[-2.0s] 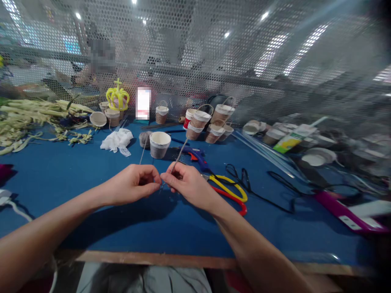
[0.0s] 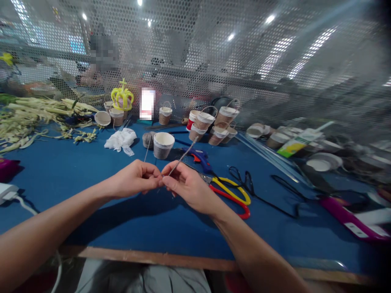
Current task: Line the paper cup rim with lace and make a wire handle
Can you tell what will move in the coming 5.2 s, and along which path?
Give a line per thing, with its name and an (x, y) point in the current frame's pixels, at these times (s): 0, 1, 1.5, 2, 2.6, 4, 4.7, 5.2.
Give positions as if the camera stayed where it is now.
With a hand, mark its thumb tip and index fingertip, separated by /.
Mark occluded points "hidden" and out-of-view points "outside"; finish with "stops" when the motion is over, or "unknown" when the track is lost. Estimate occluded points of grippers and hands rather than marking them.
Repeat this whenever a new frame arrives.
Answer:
twine-wrapped wire handle: (166, 179) (168, 182) (166, 181) (168, 180) (178, 177) (168, 173) (167, 175) (165, 176)
left hand: (167, 182)/(156, 189) (164, 182)/(161, 190) (166, 185)/(155, 191) (163, 183)/(163, 182) (146, 104)/(151, 89) (165, 165)/(158, 179) (161, 174)/(159, 180) (159, 180)/(155, 182)
right hand: (162, 176)/(164, 177) (164, 171)/(172, 180) (162, 175)/(164, 179) (161, 174)/(169, 180) (175, 170)/(177, 178) (165, 164)/(174, 168) (165, 166)/(172, 171) (162, 169)/(169, 176)

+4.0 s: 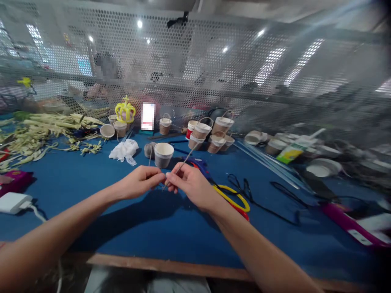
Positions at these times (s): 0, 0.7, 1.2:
left hand: (165, 174)/(159, 187) (161, 183)/(159, 188) (160, 188)/(156, 191)
right hand: (165, 174)/(173, 177) (164, 175)/(171, 180) (162, 178)/(169, 184)

